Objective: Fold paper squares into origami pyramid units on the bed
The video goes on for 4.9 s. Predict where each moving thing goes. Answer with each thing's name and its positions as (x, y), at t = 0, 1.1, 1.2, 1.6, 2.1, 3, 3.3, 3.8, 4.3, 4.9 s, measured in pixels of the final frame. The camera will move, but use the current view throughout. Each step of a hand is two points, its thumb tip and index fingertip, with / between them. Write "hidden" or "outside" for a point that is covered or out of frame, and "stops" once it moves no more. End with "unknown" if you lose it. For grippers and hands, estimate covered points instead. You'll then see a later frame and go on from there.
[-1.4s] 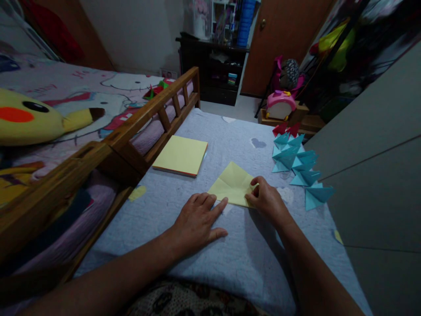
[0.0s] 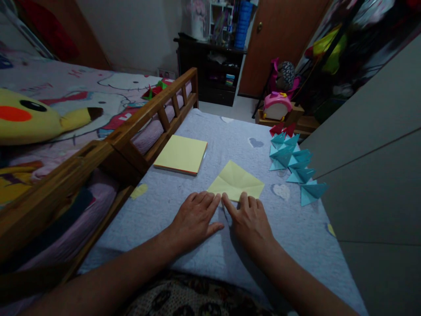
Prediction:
creased yellow paper sheet: (234, 181) (234, 181) (234, 181) (234, 180) (235, 183) (235, 184) (234, 182) (242, 173) (237, 186) (235, 186)
left hand: (221, 223)/(224, 200) (221, 224)/(226, 200) (221, 224)/(226, 200) (221, 223)/(222, 199) (215, 220)/(212, 199) (211, 214)/(213, 194) (215, 208)/(224, 187) (228, 200)/(237, 199) (212, 195)/(219, 199) (216, 202)/(212, 207)
right hand: (237, 213)/(224, 194) (243, 215)/(232, 201) (240, 215)/(231, 204) (233, 216)/(225, 200) (263, 220)/(247, 206) (253, 200)/(256, 192) (248, 200)/(247, 198) (244, 207)/(241, 198) (244, 206)/(240, 205) (244, 210)/(239, 210)

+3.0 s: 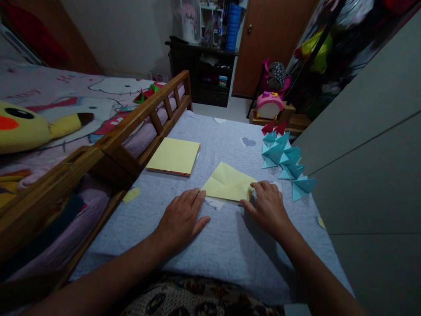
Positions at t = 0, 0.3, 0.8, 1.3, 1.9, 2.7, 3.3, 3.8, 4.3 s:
creased yellow paper sheet: (228, 183) (226, 181) (234, 172) (230, 185) (227, 185) (225, 184) stops
left hand: (205, 214)/(206, 194) (209, 208)/(217, 186) (220, 199)/(230, 197) (205, 195)/(212, 198) (209, 201)/(205, 207) (202, 200)/(204, 200) (196, 197)/(197, 197) (201, 194)/(199, 197) (200, 194)/(198, 197)
right hand: (245, 198)/(248, 189) (241, 198)/(240, 196) (236, 205)/(233, 196) (237, 204)/(233, 203) (237, 207)/(232, 208) (236, 202)/(235, 206) (237, 198)/(236, 195) (237, 197)/(235, 187) (238, 196)/(236, 199)

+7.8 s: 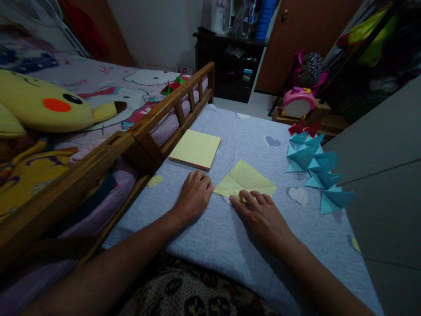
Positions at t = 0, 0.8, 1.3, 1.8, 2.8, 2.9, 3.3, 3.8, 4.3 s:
left hand: (212, 186)/(211, 189) (223, 217)/(224, 194) (214, 216)/(215, 192) (224, 221)/(232, 200) (234, 229)/(239, 201) (234, 229)/(239, 201) (235, 228)/(241, 204) (232, 225)/(239, 201) (231, 224)/(238, 202)
right hand: (247, 211)/(231, 198) (247, 211)/(230, 198) (248, 211)/(231, 198) (244, 210)/(231, 197) (265, 207)/(248, 194) (267, 208)/(250, 194) (261, 213)/(249, 198) (245, 216)/(238, 200) (261, 220)/(250, 205)

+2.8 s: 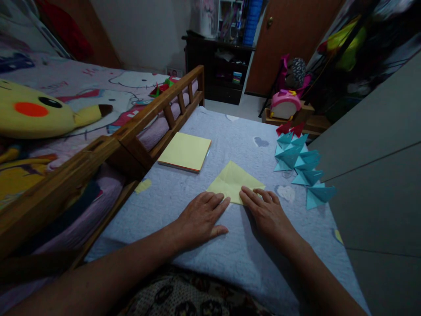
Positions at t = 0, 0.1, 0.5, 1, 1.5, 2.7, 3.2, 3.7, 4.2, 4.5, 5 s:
creased yellow paper sheet: (233, 182) (233, 182) (234, 182) (235, 182) (235, 182) (234, 186) (231, 180) (250, 181) (238, 187) stops
left hand: (226, 231)/(230, 201) (226, 230)/(230, 202) (226, 229)/(232, 205) (223, 226)/(230, 202) (223, 225)/(229, 203) (205, 211)/(206, 200) (222, 203)/(236, 186) (228, 198)/(232, 202) (215, 194)/(214, 198) (212, 194)/(214, 199) (206, 187)/(209, 190)
right hand: (255, 206)/(239, 195) (257, 207)/(241, 195) (251, 212)/(239, 198) (236, 216)/(229, 201) (252, 220)/(240, 205) (272, 214)/(259, 206) (247, 203)/(245, 201) (254, 206)/(248, 194) (244, 210)/(239, 211) (248, 206)/(245, 208) (240, 211)/(235, 214)

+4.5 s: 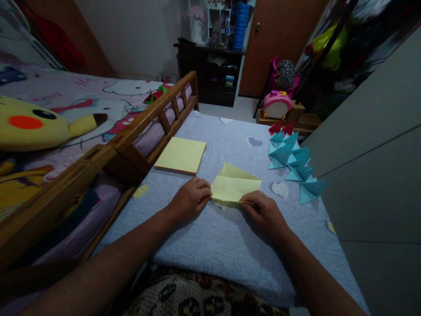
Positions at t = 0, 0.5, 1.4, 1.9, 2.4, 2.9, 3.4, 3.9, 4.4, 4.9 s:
left hand: (209, 195)/(211, 199) (203, 188)/(206, 191) (206, 190)/(206, 192) (206, 188)/(206, 191) (206, 189)/(209, 188) (217, 219)/(223, 199) (215, 223)/(216, 199) (203, 192)/(208, 190) (204, 190)/(205, 194) (204, 189)/(204, 193)
right hand: (244, 204)/(241, 207) (236, 209)/(232, 213) (243, 197)/(240, 187) (241, 200)/(237, 202) (241, 199)/(237, 201) (241, 199)/(237, 200) (241, 200)/(237, 201) (242, 199)/(237, 191) stops

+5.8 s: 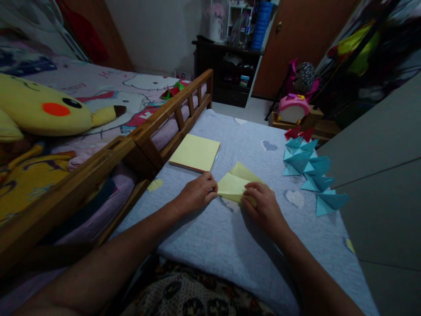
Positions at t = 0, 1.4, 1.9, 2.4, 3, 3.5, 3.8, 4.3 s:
left hand: (215, 193)/(216, 194) (212, 194)/(218, 189) (223, 217)/(222, 194) (220, 217)/(219, 195) stops

